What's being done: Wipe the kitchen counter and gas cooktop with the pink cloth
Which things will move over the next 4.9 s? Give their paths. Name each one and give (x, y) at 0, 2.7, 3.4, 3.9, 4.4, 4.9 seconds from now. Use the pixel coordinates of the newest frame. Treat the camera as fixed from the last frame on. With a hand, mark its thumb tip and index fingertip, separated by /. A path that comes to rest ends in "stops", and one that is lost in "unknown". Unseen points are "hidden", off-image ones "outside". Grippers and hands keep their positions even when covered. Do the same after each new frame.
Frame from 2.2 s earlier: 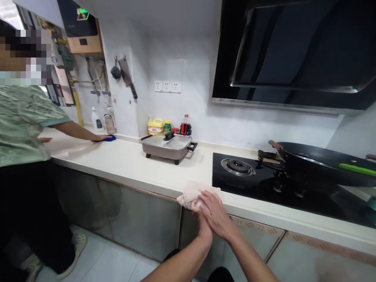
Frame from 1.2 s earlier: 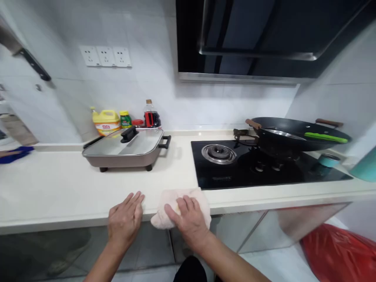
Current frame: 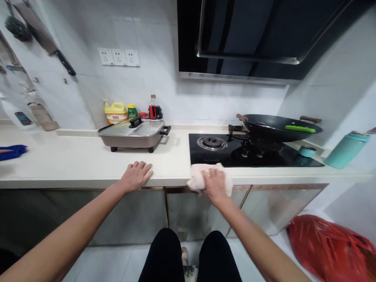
pink cloth: (209, 179) (286, 164) (194, 170) (253, 169) (231, 156) (181, 165)
right hand: (201, 187)/(202, 172) (280, 160)/(281, 159) (192, 173)/(190, 166) (247, 166)/(251, 163) (224, 151)/(227, 148) (175, 168)/(177, 164)

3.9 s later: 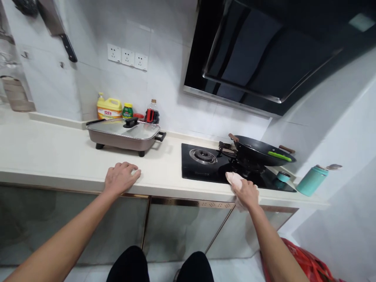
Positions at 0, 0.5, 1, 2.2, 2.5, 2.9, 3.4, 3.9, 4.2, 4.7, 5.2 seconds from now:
pink cloth: (240, 187) (221, 172) (173, 174) (174, 190) (173, 183) (205, 189) (154, 187) (77, 182) (120, 183) (191, 192) (93, 182)
left hand: (137, 170)/(136, 171) (137, 171)/(136, 172) (136, 171)/(136, 172) (173, 185)/(175, 173) (183, 198)/(183, 184) (216, 199)/(219, 192) (160, 202)/(166, 184) (83, 198)/(92, 175) (121, 202)/(130, 179) (191, 204)/(196, 188) (94, 201)/(104, 176)
right hand: (235, 183)/(238, 181) (215, 166)/(218, 163) (166, 177)/(168, 172) (175, 182)/(171, 175) (225, 178)/(222, 178) (227, 180)/(223, 179) (226, 183)/(222, 181) stops

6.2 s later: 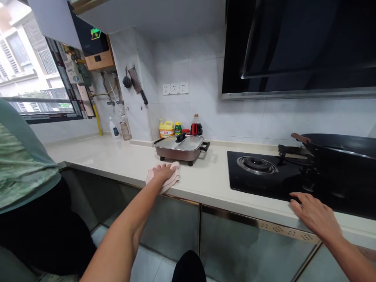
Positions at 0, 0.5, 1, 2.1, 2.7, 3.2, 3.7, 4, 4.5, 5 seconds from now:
pink cloth: (164, 177) (213, 191) (198, 179) (215, 183) (172, 176) (215, 188) (249, 188) (243, 182) (232, 170) (254, 190)
left hand: (176, 167)/(174, 166) (225, 187)/(219, 180) (211, 182)/(208, 173) (228, 185)/(225, 179) (183, 174)/(180, 168) (220, 181)/(222, 181) (267, 188)/(269, 188) (264, 184)/(257, 176) (249, 169)/(242, 163) (282, 199)/(273, 184)
right hand: (295, 201)/(291, 196) (296, 202)/(290, 195) (290, 198)/(287, 193) (292, 197)/(288, 192) (291, 199)/(288, 193) (291, 198)/(287, 192) (291, 197)/(287, 192) (292, 198)/(287, 192) (295, 190)/(291, 190) (297, 190)/(293, 190)

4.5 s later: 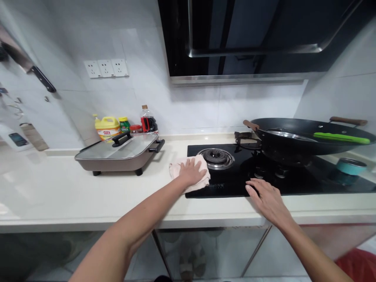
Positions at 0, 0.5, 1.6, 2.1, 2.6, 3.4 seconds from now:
pink cloth: (190, 172) (211, 196) (204, 191) (182, 155) (208, 144) (241, 152)
left hand: (207, 169)/(200, 161) (237, 203)/(229, 184) (219, 194)/(217, 182) (191, 151)/(188, 148) (219, 143)/(213, 140) (253, 155)/(248, 149)
right hand: (249, 187)/(246, 185) (251, 186)/(247, 184) (261, 186)/(257, 182) (288, 190)/(286, 189) (284, 189)/(285, 186) (285, 187)/(285, 185)

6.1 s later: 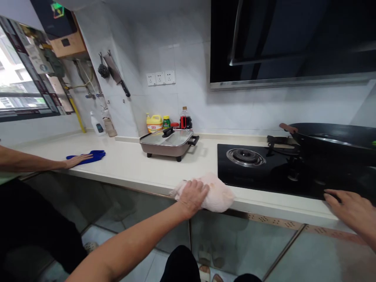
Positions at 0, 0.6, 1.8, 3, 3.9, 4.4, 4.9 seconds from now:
pink cloth: (206, 193) (257, 204) (369, 220) (333, 176) (316, 189) (290, 193) (265, 164)
left hand: (202, 205)/(207, 187) (247, 216)/(253, 199) (203, 178)/(201, 173) stops
right hand: (327, 192)/(327, 194) (240, 209)/(244, 188) (360, 232)/(343, 204) (321, 170)/(315, 166) (308, 177)/(309, 179) (284, 182)/(287, 185) (260, 158)/(262, 157)

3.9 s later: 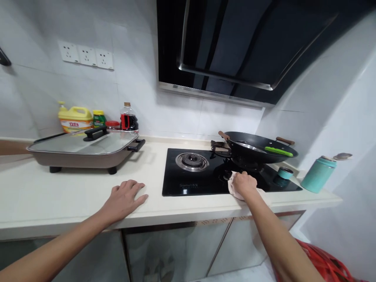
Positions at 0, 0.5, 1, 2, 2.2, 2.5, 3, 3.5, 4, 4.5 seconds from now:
pink cloth: (241, 187) (225, 196) (209, 170) (168, 203) (174, 213) (198, 192) (214, 191) (186, 188) (161, 205) (234, 197)
right hand: (236, 179)/(237, 179) (221, 186)/(223, 188) (205, 164)/(206, 163) (157, 208)/(156, 198) (167, 217)/(162, 207) (195, 181)/(192, 178) (223, 177)/(223, 173) (170, 189)/(179, 176) (151, 212)/(156, 209) (232, 190)/(230, 187)

